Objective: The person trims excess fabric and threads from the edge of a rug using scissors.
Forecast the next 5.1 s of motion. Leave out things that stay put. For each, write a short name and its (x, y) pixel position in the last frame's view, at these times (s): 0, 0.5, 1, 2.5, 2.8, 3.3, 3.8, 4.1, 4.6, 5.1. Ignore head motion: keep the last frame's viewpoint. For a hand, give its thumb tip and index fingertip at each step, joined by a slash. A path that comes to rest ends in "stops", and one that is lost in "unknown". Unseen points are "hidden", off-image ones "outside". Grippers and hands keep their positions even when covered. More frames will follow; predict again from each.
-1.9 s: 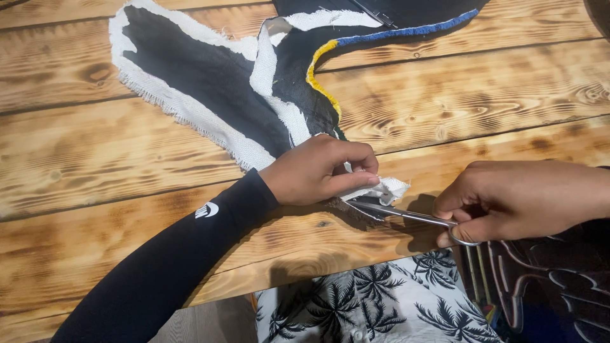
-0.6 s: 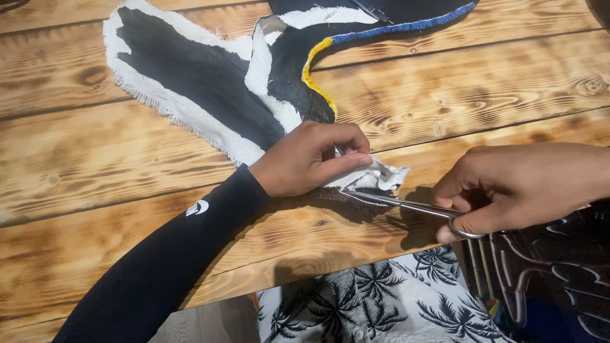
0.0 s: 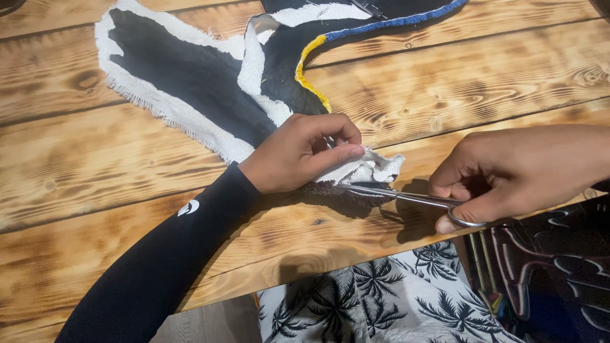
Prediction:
silver metal scissors: (398, 194) (390, 194) (389, 196) (387, 193) (387, 191) (388, 189) (385, 189) (383, 191) (388, 194) (383, 92)
black-backed rug with white fabric edging: (273, 90) (275, 88) (278, 88) (282, 89) (281, 88) (283, 88) (282, 87) (284, 88) (288, 86) (280, 94)
left hand: (360, 153)/(354, 152) (355, 153)/(350, 151) (354, 155)/(349, 154) (352, 148)/(350, 149) (352, 149)/(348, 150) (352, 143)/(349, 144) (351, 147)/(347, 146) (348, 144)/(345, 145) (348, 141)/(347, 141) (345, 152)/(338, 152)
right hand: (446, 228)/(488, 206) (434, 225)/(484, 204) (434, 224)/(486, 202) (441, 218)/(490, 192) (431, 217)/(478, 200) (439, 219)/(490, 197) (433, 213)/(471, 205) (435, 215)/(482, 192) (443, 220)/(471, 218) (360, 160)/(366, 143)

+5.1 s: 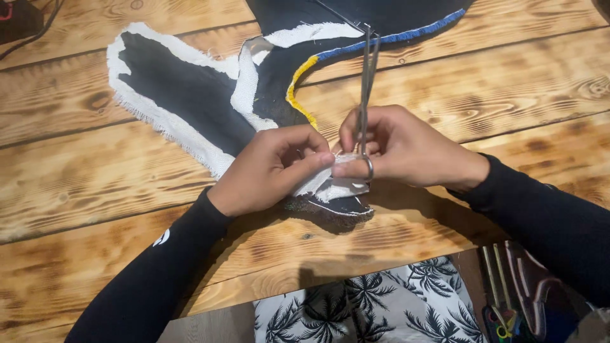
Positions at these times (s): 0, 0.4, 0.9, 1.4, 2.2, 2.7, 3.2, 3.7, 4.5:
silver metal scissors: (365, 103) (319, 92) (314, 101) (295, 123) (310, 108) (371, 154) (360, 164) (353, 163) (353, 162)
black-backed rug with white fabric edging: (266, 108) (295, 111) (333, 97) (341, 95) (321, 111) (307, 108) (296, 109) (288, 108) (276, 113)
left hand: (329, 161)/(324, 161) (329, 201)/(311, 165) (353, 194)/(328, 179) (345, 209)/(333, 191) (339, 185)/(331, 194) (313, 173)/(303, 188) (308, 164)/(302, 179) (307, 162)/(307, 170) (305, 156)/(311, 163)
right hand: (344, 169)/(351, 153) (323, 161)/(333, 146) (337, 158)/(342, 147) (342, 170)/(339, 150) (350, 159)/(358, 146) (418, 183)/(411, 167) (402, 185)/(396, 181) (397, 184)/(395, 178) (402, 181)/(407, 169)

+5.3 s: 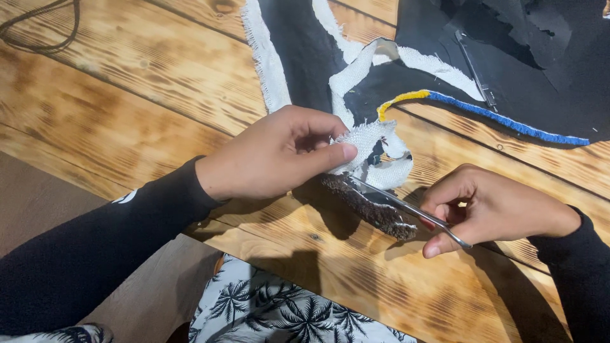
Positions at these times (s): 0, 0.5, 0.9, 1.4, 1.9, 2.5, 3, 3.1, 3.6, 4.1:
silver metal scissors: (397, 202) (396, 197) (397, 202) (397, 200) (398, 200) (401, 201) (402, 201) (406, 203) (405, 210) (404, 216)
black-backed rug with white fabric edging: (353, 101) (350, 104) (351, 103) (352, 101) (350, 102) (347, 103) (345, 104) (345, 105) (342, 110) (347, 111)
left hand: (352, 156)/(350, 166) (352, 162)/(346, 171) (351, 164)/(309, 164) (353, 166)/(326, 173) (353, 167)/(332, 175) (357, 166)/(328, 177) (356, 171)/(333, 179) (357, 175)/(340, 182) (362, 191)/(345, 192) (370, 202)/(352, 202)
right hand: (424, 258)/(444, 240) (424, 245)/(446, 239) (429, 252)/(461, 237) (420, 245)/(453, 232) (425, 249)/(456, 228) (429, 254)/(458, 237) (439, 252)/(469, 233) (445, 256)/(472, 243) (443, 259)/(472, 247) (448, 268)/(472, 263)

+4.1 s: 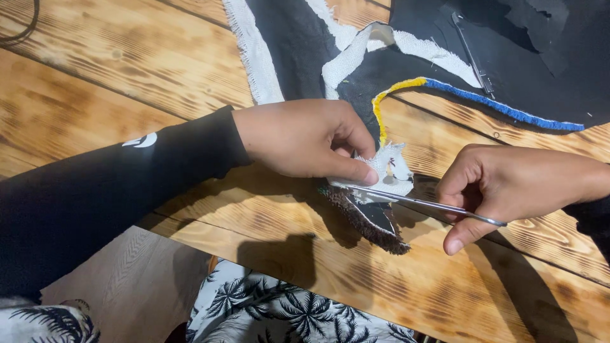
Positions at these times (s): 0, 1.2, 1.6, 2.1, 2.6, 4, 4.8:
silver metal scissors: (404, 199) (414, 198) (410, 199) (401, 204) (392, 232) (376, 273) (375, 276)
black-backed rug with white fabric edging: (346, 91) (344, 89) (343, 89) (341, 89) (335, 96) (337, 107) (334, 105)
left hand: (372, 185)/(353, 186) (378, 181)/(357, 185) (378, 182)/(353, 183) (369, 185)/(352, 187) (321, 205)/(323, 198) (331, 228)/(337, 219) (333, 228)/(342, 218)
right hand: (449, 249)/(473, 242) (457, 247)/(482, 240) (451, 248)/(479, 243) (442, 252)/(479, 240) (424, 288)/(457, 269) outside/(433, 336) (392, 340)/(448, 338)

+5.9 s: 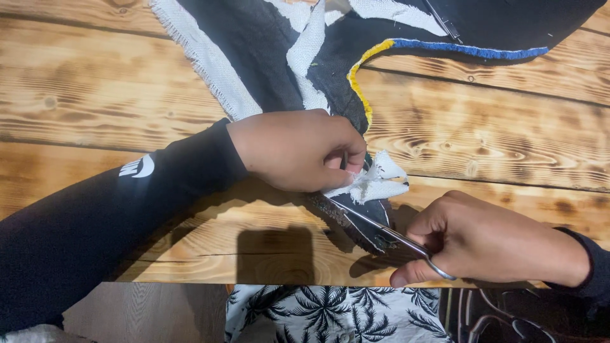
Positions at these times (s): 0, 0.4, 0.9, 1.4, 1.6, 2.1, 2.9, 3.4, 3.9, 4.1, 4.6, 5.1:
black-backed rug with white fabric edging: (317, 74) (321, 71) (329, 70) (334, 66) (334, 68) (333, 68) (338, 66) (337, 65) stops
left hand: (352, 180)/(347, 171) (349, 179)/(343, 172) (355, 176)/(346, 173) (357, 173)/(350, 168) (356, 173)/(357, 163) (330, 196)/(342, 187) (322, 196)/(348, 184) (321, 185)/(350, 186) (328, 183)/(351, 185) (328, 183)/(353, 184) (333, 180)/(356, 182) (335, 177)/(358, 179)
right hand: (399, 285)/(451, 260) (392, 281)/(419, 268) (382, 289)/(427, 272) (382, 289)/(412, 269) (379, 299)/(411, 276) (375, 298)/(417, 274) (385, 289)/(407, 270) (387, 280)/(404, 259) (383, 286)/(413, 264) (385, 280)/(412, 262) (385, 283)/(414, 261) (385, 284)/(420, 260)

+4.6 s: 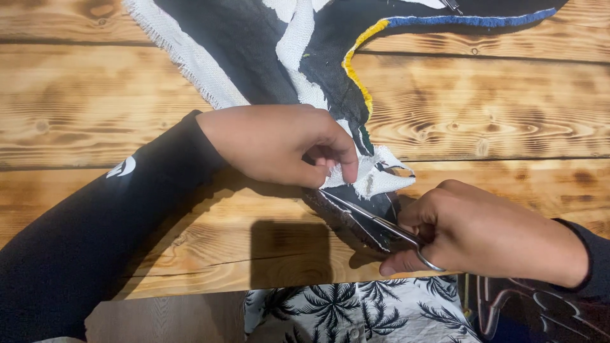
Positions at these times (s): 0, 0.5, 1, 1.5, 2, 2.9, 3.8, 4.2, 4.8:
left hand: (321, 180)/(345, 180) (323, 177)/(346, 177) (330, 174)/(351, 178) (336, 173)/(356, 174) (336, 171)/(357, 174) (341, 165)/(356, 169) (347, 162)/(363, 166) (350, 160)/(366, 164) (355, 159)/(370, 163)
right hand: (382, 279)/(411, 253) (383, 279)/(417, 252) (387, 276)/(420, 253) (379, 275)/(416, 247) (379, 275)/(416, 252) (373, 284)/(413, 256) (369, 283)/(404, 265) (376, 284)/(418, 275) (382, 280)/(447, 268)

